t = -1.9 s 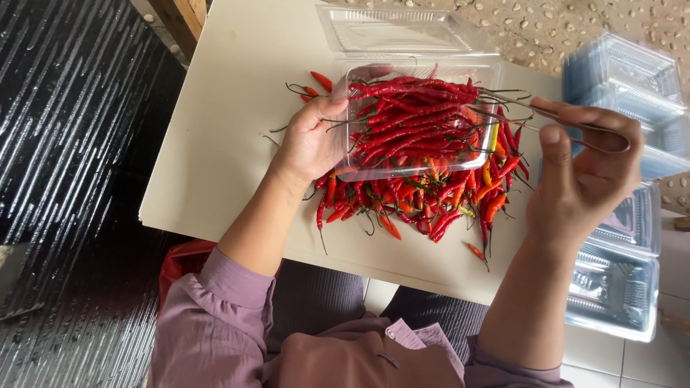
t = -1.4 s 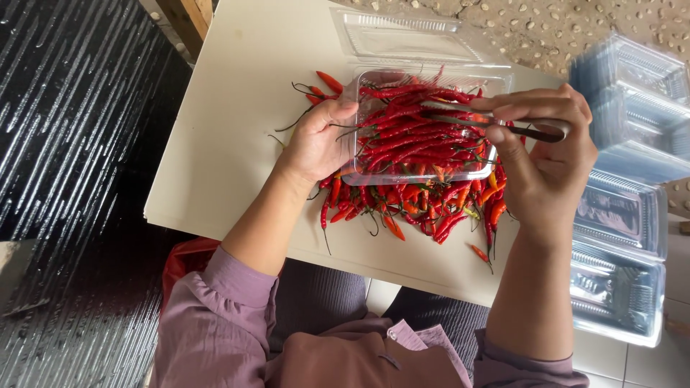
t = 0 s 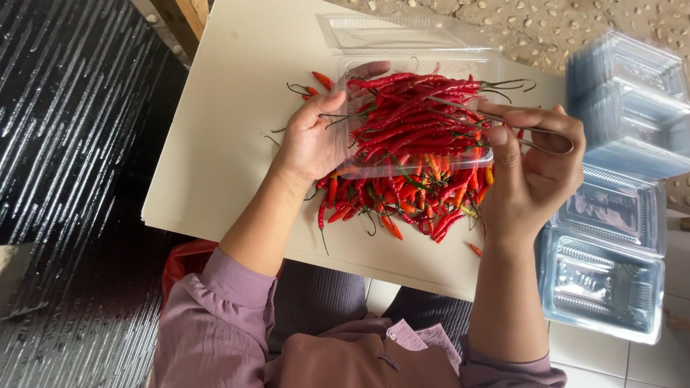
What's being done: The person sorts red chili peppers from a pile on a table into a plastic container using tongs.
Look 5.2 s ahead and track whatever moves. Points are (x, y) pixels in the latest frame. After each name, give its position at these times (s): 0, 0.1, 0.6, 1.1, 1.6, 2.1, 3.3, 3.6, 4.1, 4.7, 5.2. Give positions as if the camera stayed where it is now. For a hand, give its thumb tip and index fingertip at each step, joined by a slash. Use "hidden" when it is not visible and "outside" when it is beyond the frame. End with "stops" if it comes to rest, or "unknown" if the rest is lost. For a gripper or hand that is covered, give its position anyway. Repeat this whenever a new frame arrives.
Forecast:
metal tongs: (501, 125) (487, 127) (505, 115) (615, 162) (548, 178) (540, 187) (609, 104) (504, 109) (485, 119) (490, 108) (515, 106)
clear plastic clamshell container: (416, 110) (416, 110) (416, 109) (404, 92) (409, 93) (409, 91) (412, 98) stops
long red chili: hidden hidden hidden (474, 166) (474, 166) (474, 166) (504, 79) (414, 96) (401, 109) (403, 107) (421, 113)
left hand: (345, 96)/(385, 66) (346, 96)/(384, 67) (346, 96)/(385, 69) (328, 78)/(367, 52) (330, 78)/(369, 50) (330, 77)/(369, 48) (334, 83)/(371, 55) (336, 85)/(374, 60) stops
right hand: (494, 126)/(521, 128) (481, 127)/(504, 128) (507, 111)/(528, 113) (634, 175)/(647, 173) (550, 173)/(566, 178) (544, 178)/(557, 182) (641, 113)/(645, 101) (494, 108)/(516, 106) (481, 126)/(502, 117) (483, 104)/(505, 106) (514, 102)/(537, 99)

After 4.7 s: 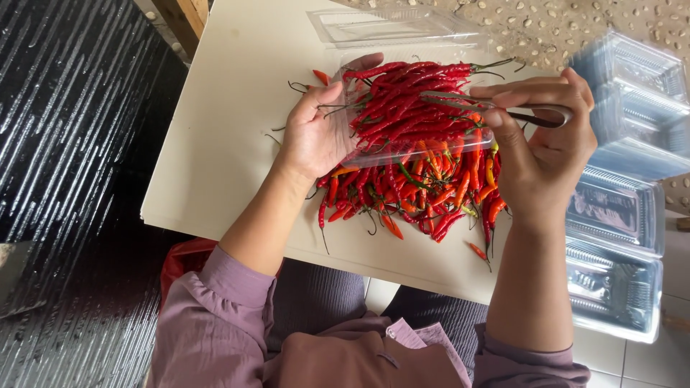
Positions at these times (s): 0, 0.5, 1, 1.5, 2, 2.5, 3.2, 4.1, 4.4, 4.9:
metal tongs: (496, 108) (521, 106) (519, 113) (510, 79) (455, 96) (481, 88) (468, 80) (459, 81) (474, 69) (473, 72)
curved long red chili: (383, 68) (383, 68) (383, 68) (383, 68) (383, 68) (383, 68) (379, 57) (373, 54) (384, 57) (102, 159)
long red chili: (408, 106) (427, 112) (427, 113) hidden hidden hidden hidden hidden hidden hidden
right hand: (489, 104)/(511, 105) (520, 102)/(543, 98) (515, 116)/(538, 110) (507, 75)/(531, 67) (439, 98)/(457, 94) (472, 90)/(496, 85) (461, 83)/(480, 70) (452, 74)/(464, 74) (464, 64)/(481, 52) (461, 69)/(484, 62)

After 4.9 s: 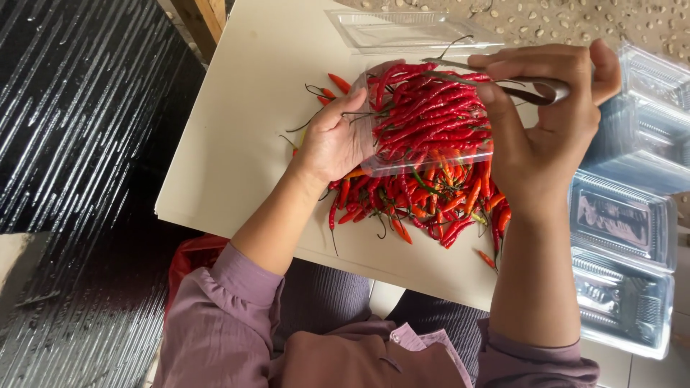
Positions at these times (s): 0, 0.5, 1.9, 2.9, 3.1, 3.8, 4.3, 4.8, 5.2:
metal tongs: (494, 80) (588, 108) (390, 186) (290, 214) (292, 214) (296, 225) (297, 229) (359, 165) (328, 162)
clear plastic clamshell container: (433, 106) (426, 100) (277, 102) (216, 160) (219, 159) (222, 170) (221, 179) (215, 193) (223, 185)
left hand: (368, 92)/(403, 63) (350, 82)/(387, 78) (175, 58)/(233, 44) (124, 128)/(155, 129) (127, 127)/(157, 127) (137, 138)/(168, 143) (138, 147)/(163, 149) (250, 139)/(239, 124) (305, 138)/(296, 140)
right hand: (482, 76)/(505, 70) (596, 118)/(625, 111) (359, 178)/(361, 170) (281, 223)/(299, 232) (283, 225)/(301, 234) (286, 242)/(304, 247) (283, 250)/(305, 249) (351, 166)/(344, 161) (319, 162)/(331, 148)

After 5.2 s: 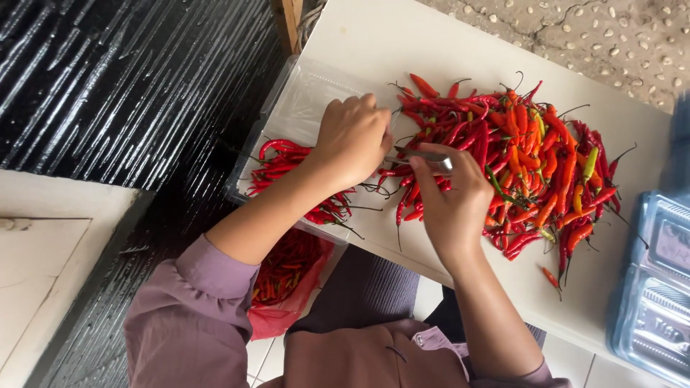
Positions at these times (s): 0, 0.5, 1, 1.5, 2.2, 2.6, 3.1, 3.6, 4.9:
metal tongs: (420, 160) (414, 160) (417, 159) (529, 160) (412, 169) (411, 166) (440, 171) (545, 172) (453, 65)
small yellow-green chili: (377, 138) (377, 138) (377, 138) (464, 123) (495, 143) stops
small orange-red chili: (371, 158) (371, 158) (371, 158) (371, 158) (371, 158) (371, 155) (399, 151) (467, 145) hidden
left hand: (388, 134)/(379, 135) (338, 110)/(327, 103) (275, 107)/(262, 103) (278, 107)/(267, 99) (281, 106)/(272, 94) (275, 104)/(270, 93) (275, 101)/(272, 88) (278, 101)/(274, 85) (375, 108)/(379, 91)
right hand: (412, 158)/(426, 146) (408, 155)/(420, 150) (410, 154)/(422, 148) (526, 146)/(534, 150) (410, 164)/(419, 161) (405, 161)/(414, 155) (438, 162)/(448, 161) (563, 160)/(560, 172) (434, 73)/(446, 79)

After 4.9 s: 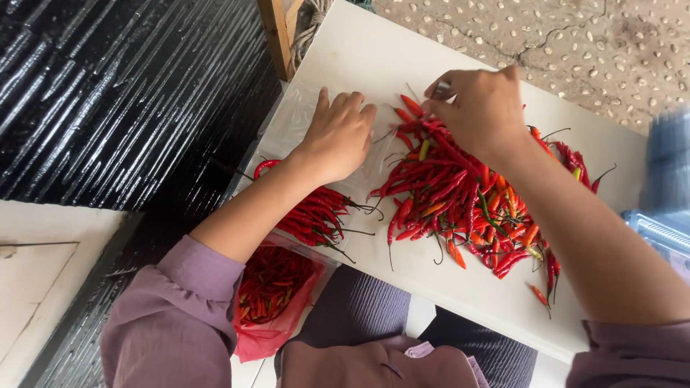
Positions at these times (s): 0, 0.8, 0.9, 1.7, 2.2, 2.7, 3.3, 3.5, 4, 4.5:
metal tongs: (442, 91) (584, 98) (586, 109) (680, 214) (688, 261) outside outside outside outside outside
clear plastic clamshell container: (660, 235) (660, 235) (660, 235) (660, 235) (660, 235) (660, 235) (660, 235) (660, 235) (660, 235) outside
red chili with long stem: hidden (534, 105) (536, 116) (602, 181) (586, 178) (586, 178) hidden hidden hidden hidden
left hand: (368, 130)/(371, 113) (386, 139)/(393, 128) (390, 141)/(398, 130) (451, 175)/(459, 156) (537, 248)/(548, 223) (567, 289)/(581, 269) (608, 297)/(632, 274) (622, 321)/(635, 309) outside/(658, 363) outside/(652, 364)
right hand: (424, 98)/(436, 103) (581, 87)/(593, 86) (583, 101)/(585, 99) (672, 215)/(687, 206) (674, 262)/outside (689, 298)/outside outside outside outside outside

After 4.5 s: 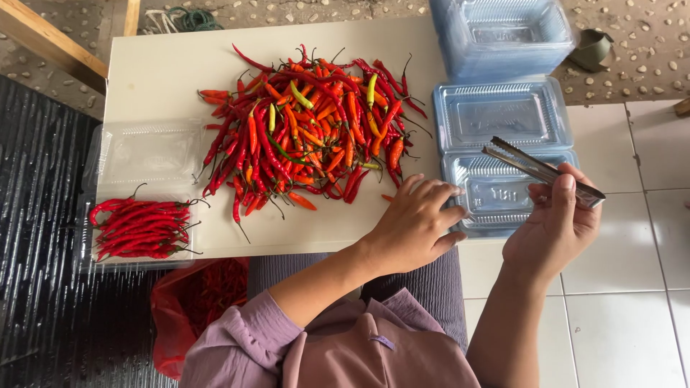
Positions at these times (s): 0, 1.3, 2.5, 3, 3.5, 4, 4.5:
metal tongs: (543, 172) (549, 178) (520, 223) (411, 251) (417, 219) (466, 176) (315, 102)
clear plastic clamshell container: (505, 151) (504, 153) (481, 154) (448, 170) (460, 198) (369, 238) (204, 131)
left hand: (464, 237)/(462, 212) (470, 212)/(467, 219) (400, 168)/(433, 153) (374, 176)/(401, 171) (370, 208)/(386, 201) (254, 249)/(291, 228) (70, 211)/(87, 173)
right hand: (569, 180)/(565, 172) (573, 188)/(568, 181) (481, 214)/(492, 218) (381, 277)/(388, 273) (408, 245)/(415, 239) (467, 190)/(487, 161) (319, 110)/(317, 92)

